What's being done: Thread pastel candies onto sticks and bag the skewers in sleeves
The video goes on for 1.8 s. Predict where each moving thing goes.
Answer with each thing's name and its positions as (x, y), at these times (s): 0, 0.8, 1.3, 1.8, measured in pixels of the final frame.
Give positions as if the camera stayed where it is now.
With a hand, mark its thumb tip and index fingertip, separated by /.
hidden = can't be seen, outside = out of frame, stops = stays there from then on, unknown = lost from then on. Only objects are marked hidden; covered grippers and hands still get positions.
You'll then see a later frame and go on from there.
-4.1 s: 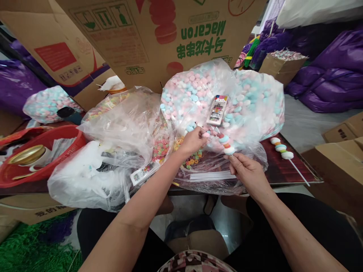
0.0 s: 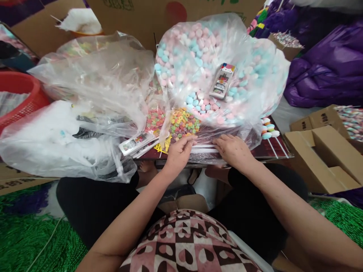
thin white stick: hidden hidden (204, 128) (219, 134)
left hand: (192, 141)/(197, 137) (205, 143)/(203, 144) (196, 135)/(197, 140) (204, 140)/(203, 141)
right hand: (216, 144)/(215, 145) (217, 140)/(212, 140) (226, 138)/(221, 132) (229, 129)/(225, 129)

